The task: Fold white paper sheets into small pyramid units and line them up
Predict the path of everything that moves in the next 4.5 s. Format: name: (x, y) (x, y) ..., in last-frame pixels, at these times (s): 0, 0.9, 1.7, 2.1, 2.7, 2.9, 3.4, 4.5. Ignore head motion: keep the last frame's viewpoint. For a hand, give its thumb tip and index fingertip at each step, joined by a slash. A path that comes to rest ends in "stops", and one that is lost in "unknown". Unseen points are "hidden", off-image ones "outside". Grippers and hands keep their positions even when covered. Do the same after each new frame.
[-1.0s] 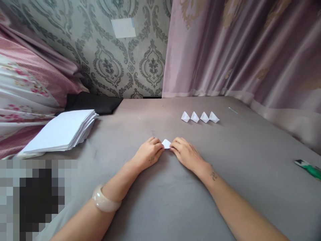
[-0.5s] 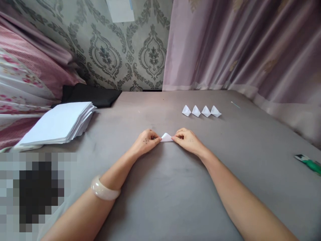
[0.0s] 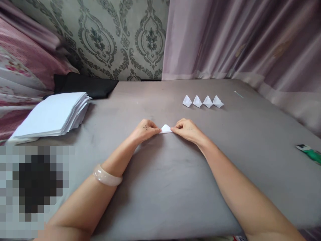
folded white paper piece: (166, 129) (168, 130) (165, 129) (165, 129) (169, 130) (172, 138) (166, 119) (172, 136)
left hand: (162, 131)/(157, 135) (161, 131)/(170, 132) (158, 132)/(160, 126) (163, 132)/(160, 130) (173, 135)/(171, 129) (173, 133)/(171, 135) (165, 124)/(164, 122) (169, 133)/(164, 138)
right hand: (173, 130)/(178, 134) (178, 126)/(174, 126) (167, 137)/(162, 131) (170, 130)/(167, 131) (172, 128)/(172, 128) (172, 130)/(172, 130) (174, 125)/(168, 119) (176, 134)/(172, 139)

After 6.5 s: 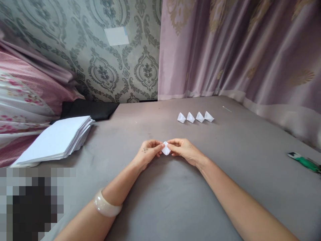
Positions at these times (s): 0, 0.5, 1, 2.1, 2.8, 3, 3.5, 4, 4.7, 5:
left hand: (167, 144)/(164, 147) (168, 148)/(165, 146) (162, 151)/(165, 150) stops
right hand: (166, 146)/(165, 146) (169, 146)/(166, 143) (170, 147)/(165, 148) (168, 153)/(168, 151) (168, 148)/(167, 150) (168, 147)/(168, 151) (168, 146)/(169, 151) (167, 149)/(171, 151) (167, 149)/(172, 149) (167, 149)/(168, 148)

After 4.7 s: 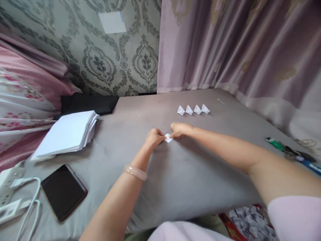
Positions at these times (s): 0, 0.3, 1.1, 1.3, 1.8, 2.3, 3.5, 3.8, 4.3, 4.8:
folded white paper piece: (168, 138) (168, 138) (161, 134) (162, 133) (164, 136) (166, 134) (167, 136) stops
left hand: (167, 138)/(163, 137) (167, 138)/(166, 138) (164, 132)/(164, 134) (161, 131)/(162, 134) (164, 132)/(164, 137) (170, 133)/(167, 138) (164, 137)/(166, 136) (166, 137)/(167, 137) stops
right hand: (170, 139)/(174, 138) (170, 139)/(171, 138) (165, 132)/(166, 133) (167, 129)/(165, 134) (165, 135)/(167, 140) (167, 136)/(167, 132) (171, 135)/(168, 137) (172, 134)/(169, 136) (172, 138)/(170, 139) (171, 137)/(171, 140)

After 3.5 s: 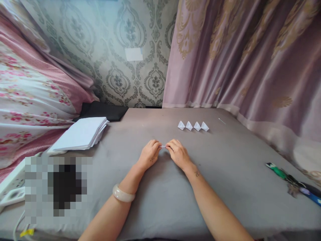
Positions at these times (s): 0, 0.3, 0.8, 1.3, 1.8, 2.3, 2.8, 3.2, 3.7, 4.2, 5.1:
left hand: (161, 147)/(163, 147) (163, 147)/(164, 148) (166, 150)/(166, 151) (165, 148)/(165, 150) (164, 148)/(164, 149) (165, 149)/(164, 148) (164, 149)/(164, 147) (166, 149)/(165, 149) (161, 139)/(161, 141) (162, 141)/(158, 143) (164, 143)/(162, 149)
right hand: (167, 147)/(165, 148) (169, 146)/(166, 147) (169, 150)/(167, 150) (168, 149)/(168, 152) (168, 148)/(171, 151) (170, 150)/(170, 150) (169, 150)/(170, 149) (169, 148)/(169, 148) (163, 141)/(166, 142) (164, 140)/(163, 147) (166, 144)/(166, 150)

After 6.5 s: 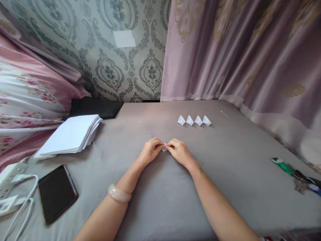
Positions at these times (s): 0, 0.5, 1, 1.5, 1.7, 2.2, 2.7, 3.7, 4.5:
folded white paper piece: (165, 148) (165, 147) (164, 145) (164, 146) (164, 146) (162, 146) (158, 144) (163, 149) (162, 143)
left hand: (165, 145)/(165, 147) (162, 145)/(163, 146) (154, 146)/(160, 145) (157, 145)/(161, 147) (159, 143)/(159, 149) (157, 145)/(161, 143) (157, 141)/(155, 136) (162, 145)/(163, 148) (165, 144)/(164, 146)
right hand: (167, 147)/(166, 149) (171, 147)/(170, 148) (174, 148)/(171, 147) (171, 146)/(167, 146) (169, 144)/(168, 149) (167, 148)/(163, 146) (162, 149)/(161, 148) (166, 145)/(163, 146) (165, 144)/(163, 146)

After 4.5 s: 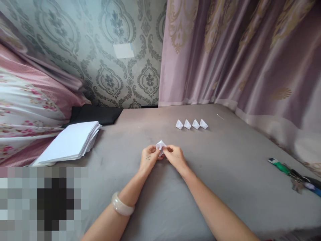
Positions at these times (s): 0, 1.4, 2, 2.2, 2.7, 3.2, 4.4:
folded white paper piece: (161, 147) (156, 149) (154, 148) (156, 144) (171, 126) stops
left hand: (164, 148)/(163, 150) (155, 143)/(155, 143) (153, 141)/(153, 143) (151, 139)/(151, 140) (151, 142)/(151, 142) (153, 141)/(152, 142) (156, 146)/(155, 146)
right hand: (163, 148)/(162, 150) (158, 153)/(159, 152) (159, 155)/(157, 156) (161, 149)/(160, 151) (174, 131)/(171, 131) (173, 129)/(171, 130) (157, 159)/(155, 155)

